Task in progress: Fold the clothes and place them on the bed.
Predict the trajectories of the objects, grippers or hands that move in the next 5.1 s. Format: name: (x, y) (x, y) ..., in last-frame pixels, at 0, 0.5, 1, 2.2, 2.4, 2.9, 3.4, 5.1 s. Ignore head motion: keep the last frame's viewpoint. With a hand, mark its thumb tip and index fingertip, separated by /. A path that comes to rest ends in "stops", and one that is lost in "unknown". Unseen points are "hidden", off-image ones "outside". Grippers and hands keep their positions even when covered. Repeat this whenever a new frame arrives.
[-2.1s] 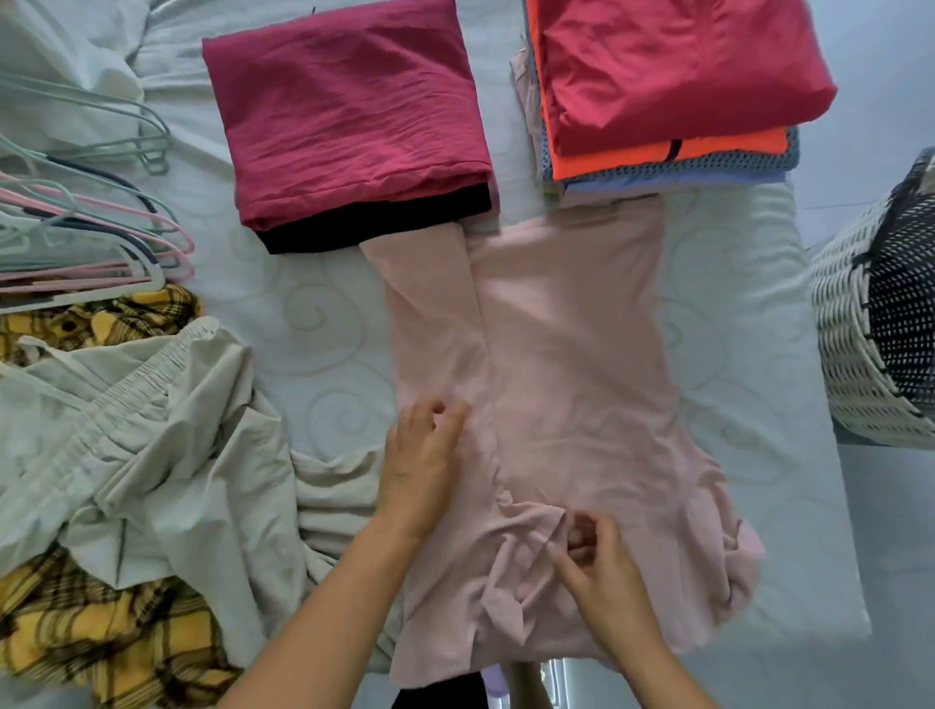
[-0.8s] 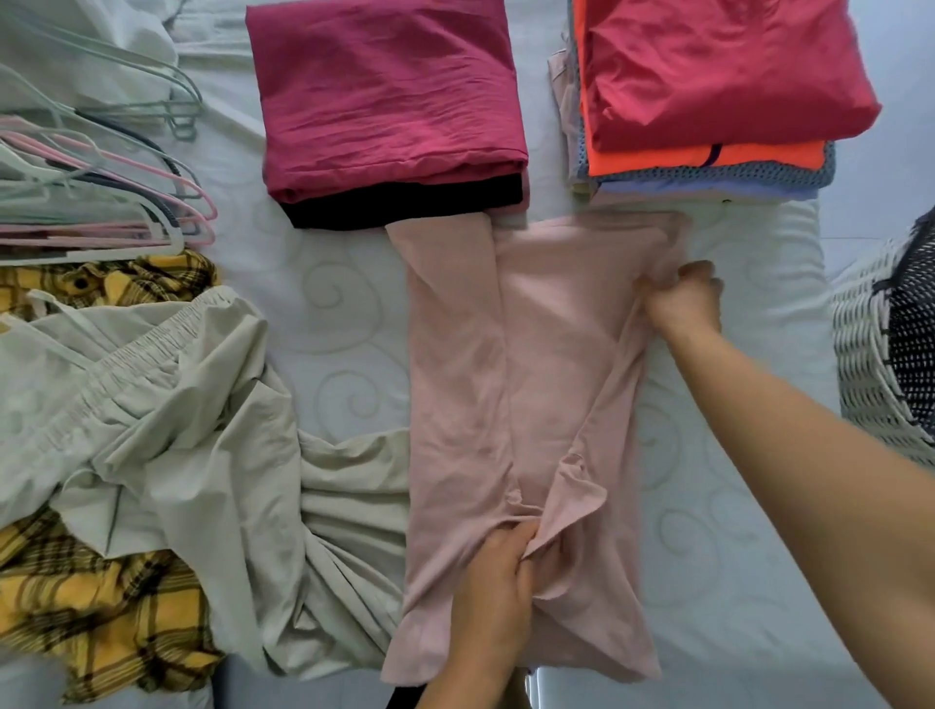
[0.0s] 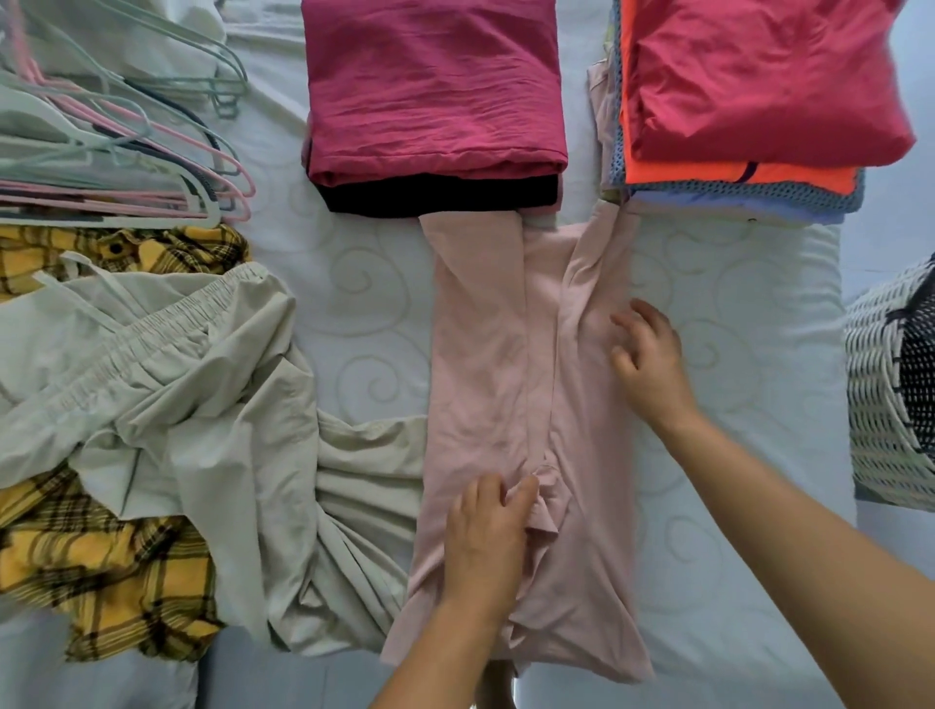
light pink printed T-shirt: (529, 439) (528, 430) (524, 427) (526, 366) (520, 332) (520, 338) (612, 267) (706, 45)
beige drawstring pants: (212, 431) (212, 431) (212, 431) (212, 431) (212, 431) (212, 431) (212, 431) (165, 380)
left hand: (533, 539)/(533, 493) (465, 531)/(473, 496) (449, 527)/(440, 497) (404, 324)/(414, 336) (400, 236)/(402, 256) (448, 388)/(447, 389) (501, 179)/(513, 198) (310, 297)/(295, 287)
right hand: (620, 349)/(616, 319) (573, 259)/(577, 251) (563, 244)/(573, 224) (645, 362)/(637, 373) (650, 273)/(636, 300) (590, 386)/(583, 388) (752, 205)/(733, 209) (650, 347)/(643, 354)

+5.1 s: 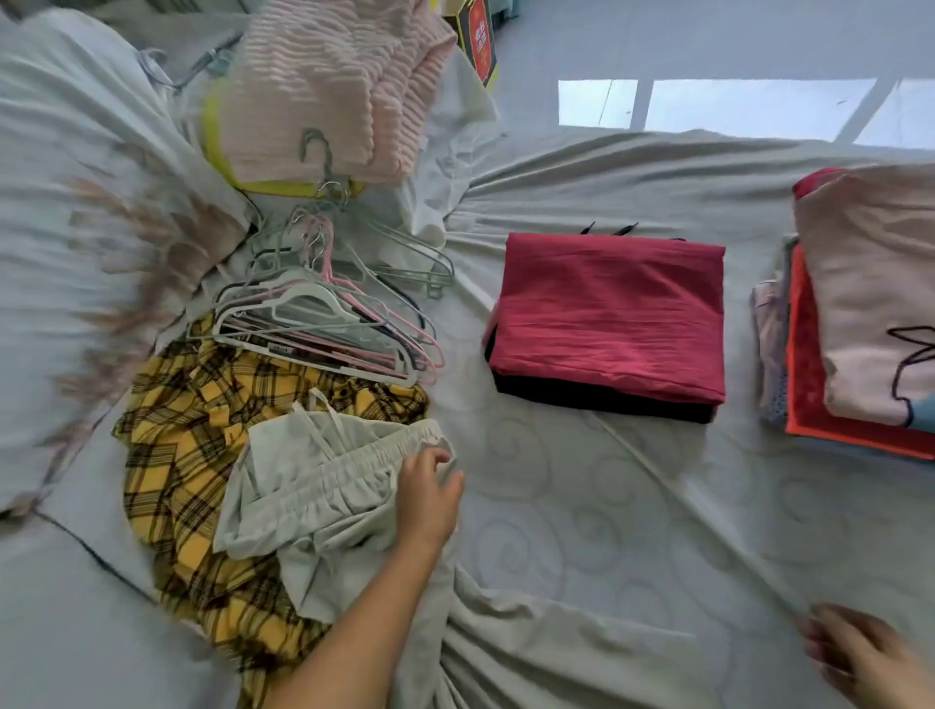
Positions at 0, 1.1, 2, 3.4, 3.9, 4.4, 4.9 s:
beige drawstring pants: (358, 526) (342, 554) hidden hidden hidden hidden hidden
left hand: (469, 471)/(459, 458) (313, 545)/(329, 523) unknown
right hand: (807, 605)/(797, 611) (373, 548)/(413, 521) unknown

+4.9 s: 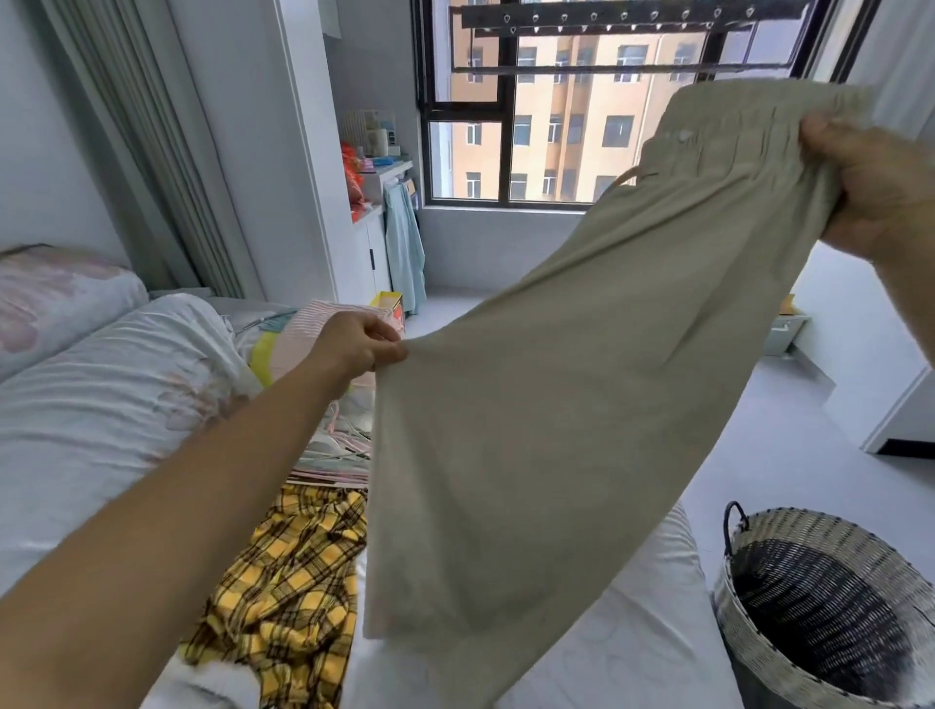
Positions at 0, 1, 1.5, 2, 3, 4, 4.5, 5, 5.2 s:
beige drawstring pants: (570, 395) (533, 525) (518, 577) (474, 591) (471, 559) (478, 577) (510, 568) (501, 502) (497, 524)

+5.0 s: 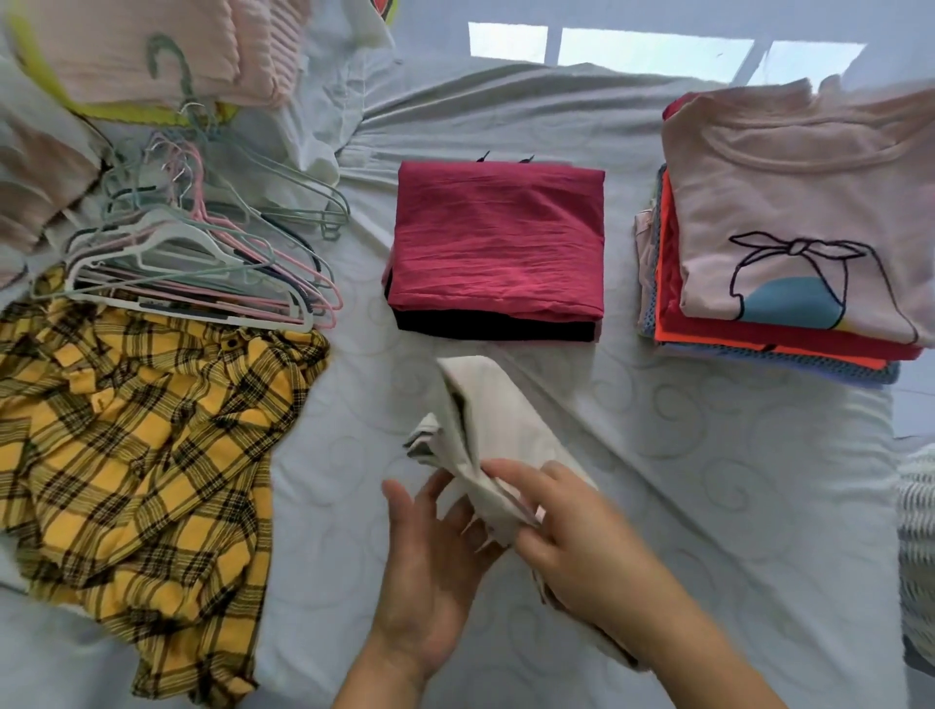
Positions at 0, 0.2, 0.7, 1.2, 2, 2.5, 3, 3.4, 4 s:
beige drawstring pants: (511, 460) (504, 470) (493, 505) (460, 271) (494, 220) stops
yellow plaid shirt: (146, 475) (146, 475) (146, 475) (146, 475) (146, 475) (140, 430) (185, 470) (202, 478) (295, 475)
bunch of clothes hangers: (193, 256) (193, 256) (193, 256) (193, 256) (193, 256) (193, 256) (193, 256) (251, 316) (218, 265)
left hand: (427, 477)/(493, 467) (388, 516)/(468, 503) (442, 464)/(418, 455) (389, 243)/(382, 231) (426, 253)/(408, 212) (257, 429)/(262, 390) (258, 385)/(257, 366) (220, 378)/(213, 304) (279, 338)/(269, 320)
right hand: (507, 515)/(474, 452) (466, 549)/(436, 505) (565, 506)/(575, 522) (536, 256)/(564, 263) (518, 253)/(547, 210) (334, 394)/(357, 422) (289, 490)/(355, 466) (279, 447)/(309, 413) (497, 465)/(508, 451)

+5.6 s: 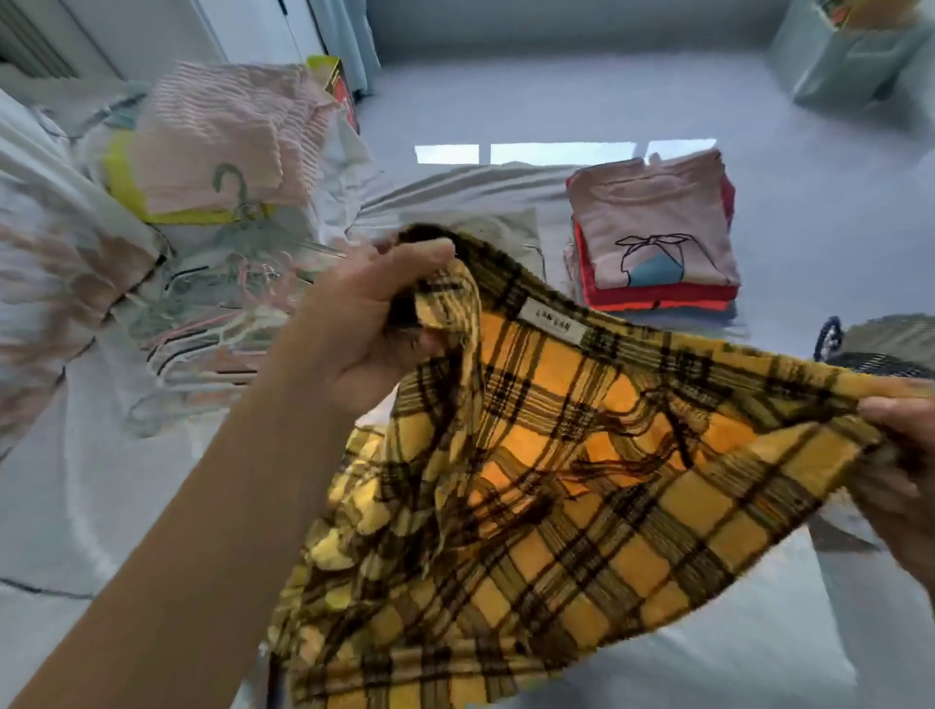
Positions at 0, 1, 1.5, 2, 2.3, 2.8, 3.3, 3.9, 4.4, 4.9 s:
yellow plaid shirt: (541, 490) (446, 407) (451, 383) (457, 380) (454, 377) (457, 390) (461, 420) (459, 421) (453, 427) (459, 396)
left hand: (454, 259)/(452, 262) (458, 399)/(455, 399) (487, 412)/(485, 412) (490, 408)/(495, 402) (492, 399)/(493, 395) (489, 383)/(487, 376) (492, 410)/(483, 414) (464, 427)/(452, 413) (477, 418)/(477, 413) (487, 426)/(489, 421)
right hand: (793, 418)/(779, 390) (509, 392)/(508, 393) (492, 402)/(494, 404) (500, 395)/(497, 396) (493, 401)/(496, 395) (511, 379)/(506, 370) (502, 420)/(507, 422) (491, 440)/(491, 437) (496, 444)/(499, 446) (500, 424)/(500, 423)

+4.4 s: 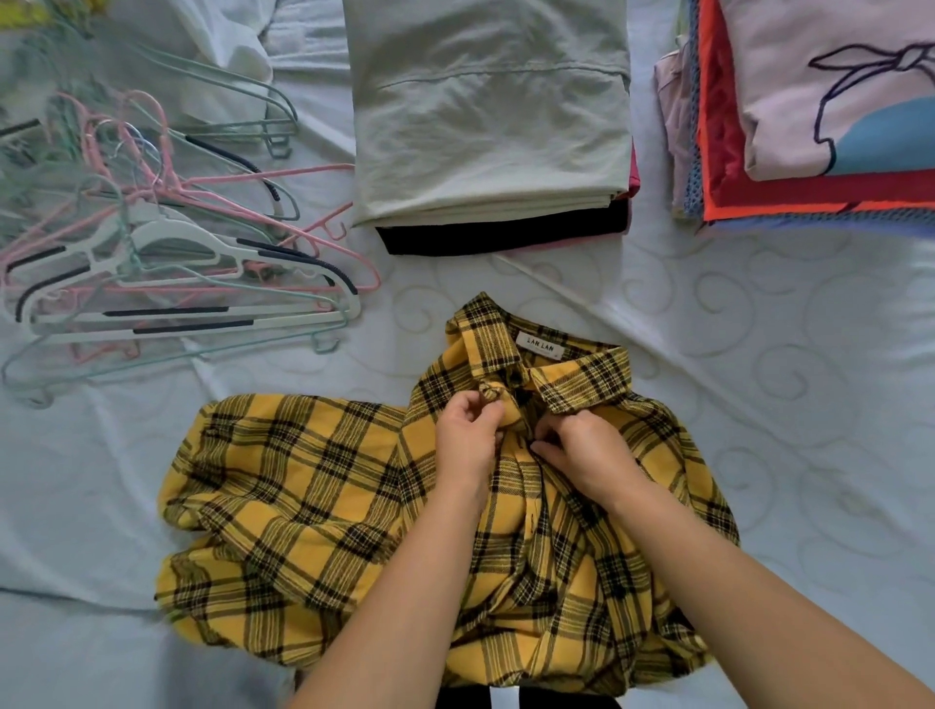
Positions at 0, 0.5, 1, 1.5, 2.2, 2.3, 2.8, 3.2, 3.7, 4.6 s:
yellow plaid shirt: (467, 504) (474, 508) (475, 507) (472, 505) (471, 507) (471, 507) (472, 510) (472, 512) (474, 513) (456, 540)
left hand: (501, 403)/(501, 397) (521, 438)/(524, 428) (528, 449)/(537, 445) (541, 448)/(539, 453) (538, 455)/(540, 448) (538, 449)/(540, 446) (541, 449)/(549, 454) (531, 462)/(515, 471) (435, 554)/(447, 519) (464, 546)/(465, 536)
right hand: (529, 435)/(532, 432) (541, 437)/(542, 437) (540, 438)/(533, 435) (525, 455)/(530, 446) (543, 445)/(540, 439) (544, 443)/(544, 434) (546, 449)/(546, 441) (566, 416)/(565, 414) (550, 514)/(551, 503) (483, 562)/(481, 555)

